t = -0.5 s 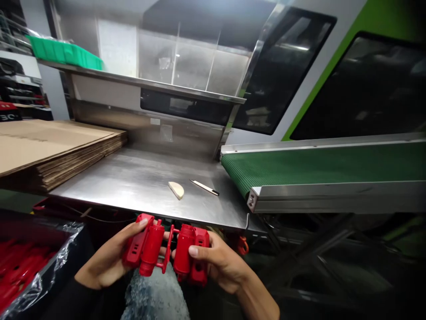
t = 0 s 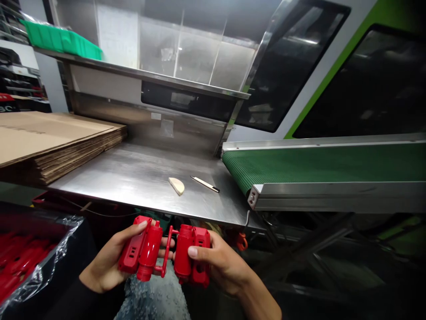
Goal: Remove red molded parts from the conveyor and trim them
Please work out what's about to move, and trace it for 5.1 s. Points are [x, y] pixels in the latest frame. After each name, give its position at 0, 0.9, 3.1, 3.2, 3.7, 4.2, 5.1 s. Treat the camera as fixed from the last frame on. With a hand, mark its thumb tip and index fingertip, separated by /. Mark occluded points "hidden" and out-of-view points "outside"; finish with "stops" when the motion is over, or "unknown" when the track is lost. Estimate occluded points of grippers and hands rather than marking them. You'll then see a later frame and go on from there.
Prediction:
red molded plastic housing: [142, 246] [136, 244] [190, 255] [166, 238] [108, 233] [117, 230] [126, 230]
red molded plastic housing: [192, 254] [207, 197] [206, 193] stops
left hand: [151, 224]/[161, 227] [146, 221]/[153, 221] [174, 232]/[178, 221] [146, 223]/[155, 210] [95, 220]/[119, 214] [82, 224]/[94, 204] [141, 233]/[107, 212]
right hand: [189, 251]/[176, 234] [202, 188]/[205, 183] [253, 260]/[234, 250] [193, 258]/[179, 244] [128, 239]/[128, 236] [147, 232]/[143, 220] [156, 228]/[148, 219]

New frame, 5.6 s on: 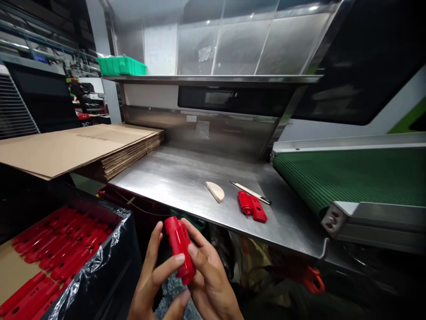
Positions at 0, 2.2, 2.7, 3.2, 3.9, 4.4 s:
red molded plastic housing: [180, 249] hidden hidden [142, 261] [154, 270] [160, 272]
slim metal trimming knife: [251, 192] hidden hidden hidden [218, 280] [224, 293]

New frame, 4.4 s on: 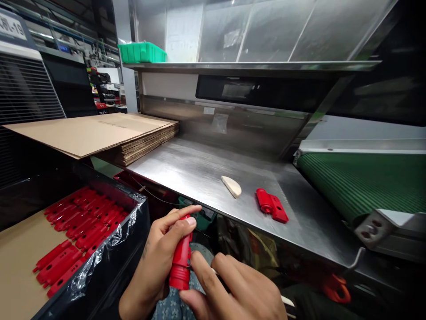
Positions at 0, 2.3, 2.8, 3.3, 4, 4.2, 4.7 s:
red molded plastic housing: [182, 254] [171, 223] [182, 237] [186, 244] [184, 243] [185, 239] [183, 225]
slim metal trimming knife: [243, 284] hidden [216, 242] [211, 176] [210, 182] stops
beige half-round pad: [232, 186] [232, 186] [232, 186] [232, 186] [242, 184] [215, 259] [200, 245]
left hand: [193, 216]/[196, 203] [166, 202]/[178, 208] [172, 221]/[170, 218] [190, 234]/[187, 211] [178, 220]/[187, 219] [176, 219]/[185, 218] [175, 213]/[187, 211]

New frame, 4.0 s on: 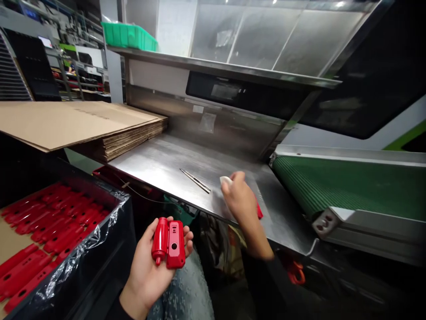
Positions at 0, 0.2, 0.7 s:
red molded plastic housing: [168, 242] [169, 238] [169, 224]
beige half-round pad: [226, 183] [198, 258] [184, 245]
right hand: [224, 188]/[230, 184] [202, 238]/[207, 219] [188, 255]/[190, 235]

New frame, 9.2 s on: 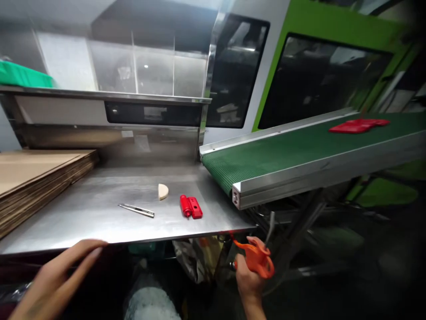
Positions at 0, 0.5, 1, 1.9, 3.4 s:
red molded plastic housing: [191, 207] [192, 207] [139, 294] [104, 283] outside
slim metal trimming knife: [137, 210] [137, 210] [137, 210] [137, 210] outside
orange-topped spray bottle: [256, 257] [234, 244] stops

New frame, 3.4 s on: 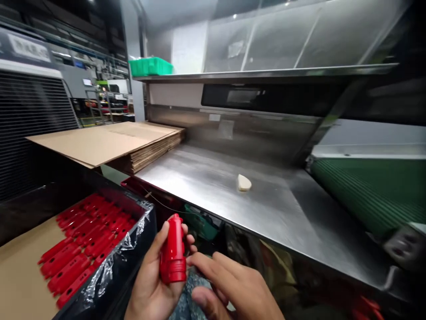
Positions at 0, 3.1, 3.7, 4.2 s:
red molded plastic housing: [173, 251] [188, 282] [199, 271] [209, 242]
slim metal trimming knife: [206, 277] hidden [301, 227] [285, 216]
left hand: [169, 227]/[176, 222] [190, 241]/[201, 234] [195, 231]/[193, 220] [188, 238]/[187, 227]

